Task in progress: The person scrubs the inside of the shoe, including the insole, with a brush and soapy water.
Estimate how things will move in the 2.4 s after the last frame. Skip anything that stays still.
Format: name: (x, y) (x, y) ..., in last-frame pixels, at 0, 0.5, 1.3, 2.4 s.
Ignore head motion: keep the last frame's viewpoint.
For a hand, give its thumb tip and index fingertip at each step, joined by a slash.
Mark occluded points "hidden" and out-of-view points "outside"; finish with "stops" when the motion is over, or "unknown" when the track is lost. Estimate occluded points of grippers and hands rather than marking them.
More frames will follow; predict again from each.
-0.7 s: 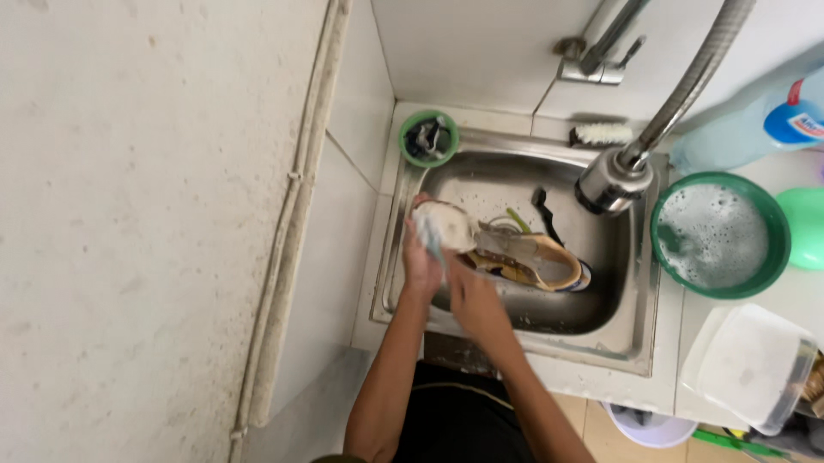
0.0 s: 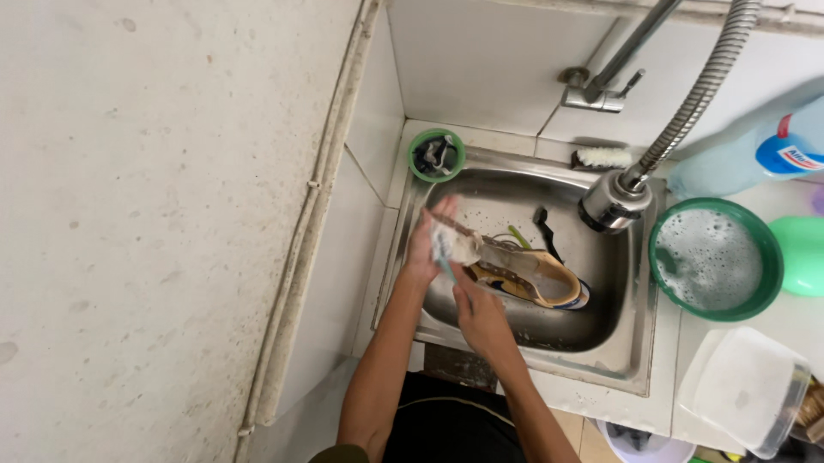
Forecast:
light blue scrubbing brush: (445, 262) (457, 239) (448, 234) (454, 240)
left hand: (426, 206)/(457, 195) (433, 219)/(455, 207) (424, 216)/(448, 205) (421, 222)/(440, 198)
right hand: (462, 290)/(456, 269) (470, 270)/(462, 246) (463, 267)/(456, 241) (463, 278)/(455, 248)

